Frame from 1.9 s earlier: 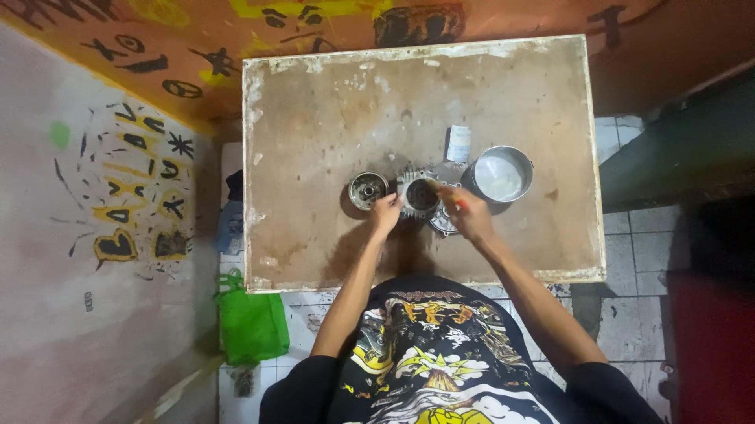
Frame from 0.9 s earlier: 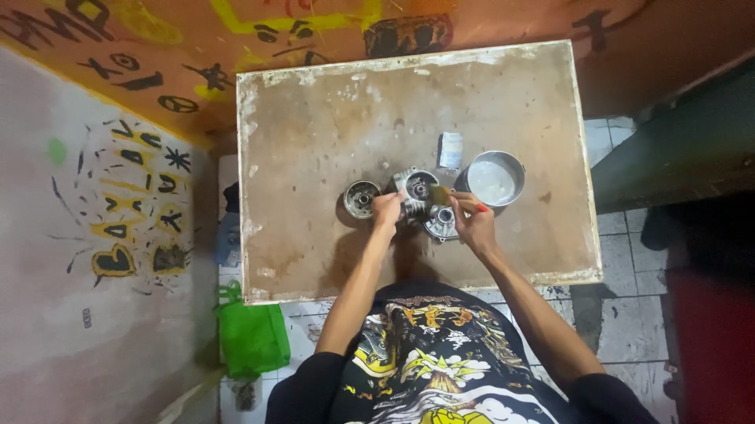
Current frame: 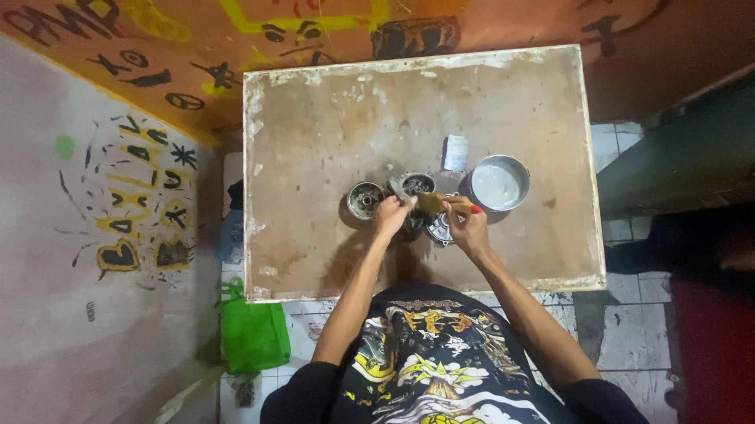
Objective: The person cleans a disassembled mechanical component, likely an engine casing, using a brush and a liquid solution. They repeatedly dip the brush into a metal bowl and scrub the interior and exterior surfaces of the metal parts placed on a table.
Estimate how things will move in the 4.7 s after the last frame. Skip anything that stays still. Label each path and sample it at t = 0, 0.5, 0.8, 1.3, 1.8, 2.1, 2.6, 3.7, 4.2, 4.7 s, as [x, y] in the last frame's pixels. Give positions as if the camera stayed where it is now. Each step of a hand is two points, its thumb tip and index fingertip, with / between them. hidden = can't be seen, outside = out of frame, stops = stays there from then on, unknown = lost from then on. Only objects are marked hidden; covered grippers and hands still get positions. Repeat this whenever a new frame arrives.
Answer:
yellow paintbrush with red tip: [446, 206] [457, 185] [436, 208] [425, 216] [426, 211] [439, 192] [442, 189] [429, 199] stops
left hand: [413, 200]/[405, 206] [412, 203]/[394, 189] [405, 203]/[397, 187] [406, 204]/[397, 188] [399, 207]/[393, 187] [412, 206]/[399, 191] stops
right hand: [445, 205]/[445, 200] [448, 191]/[447, 188] [438, 213]/[435, 211] [425, 221]/[421, 213] [429, 221]/[422, 209] [437, 197]/[434, 188] [439, 191]/[437, 187] [435, 206]/[428, 198] [431, 203]/[427, 193] [436, 207]/[428, 190]

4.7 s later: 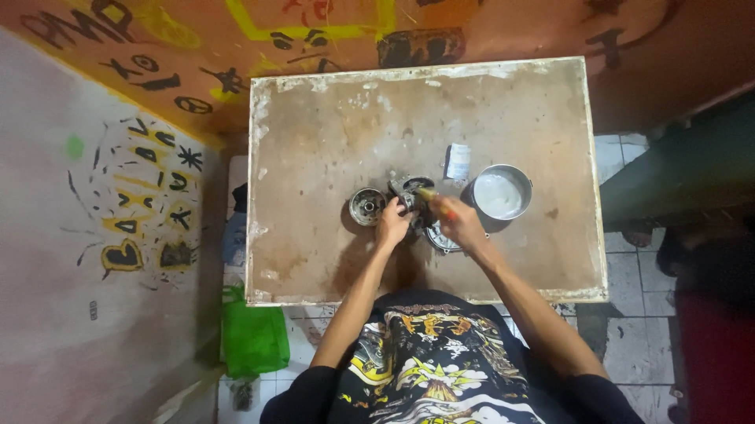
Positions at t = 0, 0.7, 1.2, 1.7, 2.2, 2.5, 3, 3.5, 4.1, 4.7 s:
yellow paintbrush with red tip: [435, 203] [425, 211] [426, 210] [433, 212] [434, 218] [455, 195] [459, 202] [467, 198] [452, 203] [437, 216]
right hand: [442, 214]/[434, 198] [429, 221]/[424, 215] [430, 219]/[423, 212] [438, 220]/[432, 215] [436, 226]/[433, 220] [450, 202]/[447, 197] [452, 207]/[450, 198] [458, 198]/[458, 193] [451, 203]/[449, 205] [434, 217]/[433, 215]

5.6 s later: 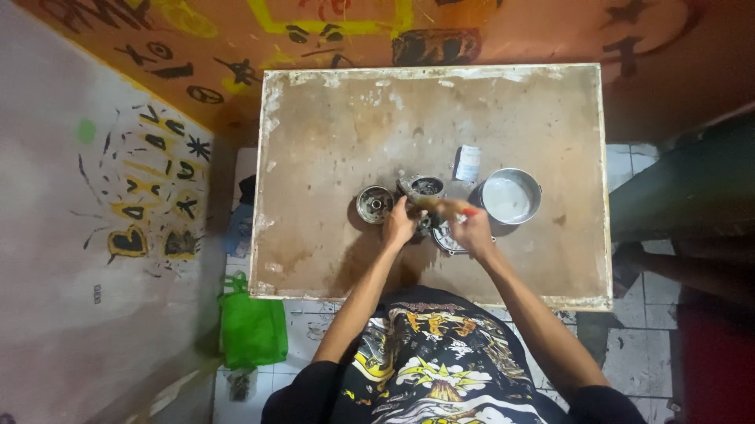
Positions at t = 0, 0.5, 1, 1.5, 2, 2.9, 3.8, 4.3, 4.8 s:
yellow paintbrush with red tip: [444, 206] [447, 221] [460, 215] [461, 212] [456, 213] [464, 214] [453, 224] [454, 237] [451, 234]
left hand: [413, 217]/[407, 195] [412, 195]/[420, 202] [422, 192]/[420, 205] [426, 183]/[419, 200] [427, 181]/[420, 201] [425, 184]/[424, 197] [424, 187]/[421, 201] [423, 188]/[420, 200] [419, 192]/[418, 202]
right hand: [440, 210]/[439, 206] [446, 222]/[446, 218] [456, 219]/[455, 216] [458, 216]/[456, 210] [459, 214]/[458, 210] [462, 216]/[460, 211] [456, 228]/[453, 225] [451, 234]/[452, 234] [449, 233]/[450, 231]

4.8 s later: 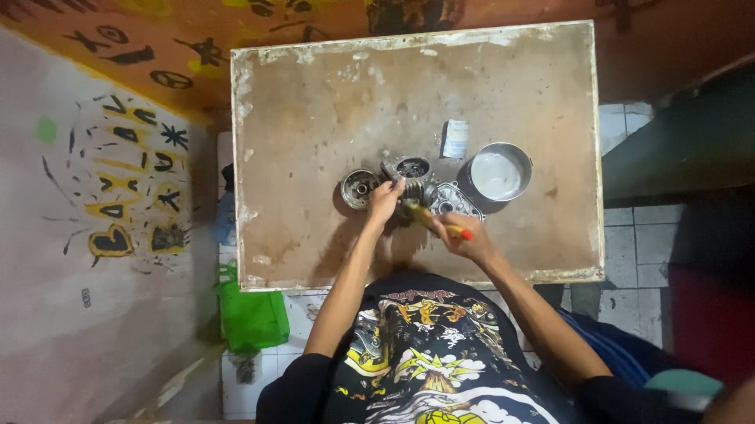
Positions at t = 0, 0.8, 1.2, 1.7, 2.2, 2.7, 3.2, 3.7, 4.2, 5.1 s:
yellow paintbrush with red tip: [438, 224] [434, 220] [442, 203] [456, 203] [516, 179] [518, 177] [470, 194] [469, 191] [465, 193] [462, 187]
left hand: [404, 180]/[404, 189] [405, 176]/[406, 184] [406, 179]/[405, 186] [408, 182]/[408, 187] [406, 183]/[397, 179] [412, 190]/[388, 175] [413, 194]/[389, 180] [412, 196]/[387, 192] [417, 210]/[385, 182] [420, 191]/[402, 187]
right hand: [435, 222]/[437, 220] [433, 221]/[433, 219] [445, 199]/[444, 196] [454, 201]/[453, 193] [511, 169]/[515, 179] [512, 172]/[517, 171] [479, 189]/[473, 192] [478, 184]/[473, 185] [474, 185]/[469, 188] [461, 184]/[458, 183]

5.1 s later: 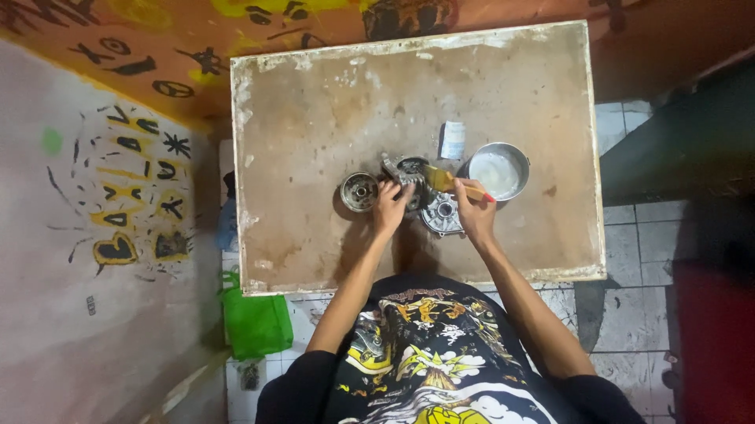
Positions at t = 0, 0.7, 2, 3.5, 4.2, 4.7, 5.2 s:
yellow paintbrush with red tip: [458, 186] [459, 187] [460, 188] [436, 198] [449, 201] [455, 182] [457, 167]
left hand: [417, 192]/[399, 188] [400, 179]/[401, 183] [405, 168]/[404, 181] [401, 183]/[401, 188] [404, 191]/[400, 184] stops
right hand: [457, 183]/[454, 183] [460, 183]/[457, 182] [459, 186]/[457, 182] [438, 200]/[437, 192] [441, 204]/[439, 199] [447, 185]/[444, 183] [450, 164]/[451, 168]

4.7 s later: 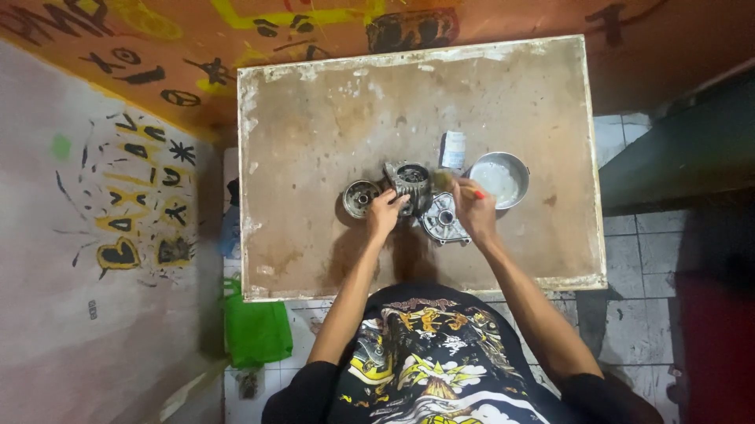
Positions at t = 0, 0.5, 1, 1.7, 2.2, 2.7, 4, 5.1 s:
yellow paintbrush with red tip: [459, 187] [461, 172] [454, 170] [424, 182] [430, 183] [423, 191] [469, 178] [431, 169]
right hand: [451, 190]/[448, 187] [454, 169]/[455, 173] [452, 166]/[450, 174] [419, 180]/[421, 177] [426, 182]/[430, 182] [424, 189]/[420, 188] [466, 176]/[462, 171] [433, 164]/[435, 162]

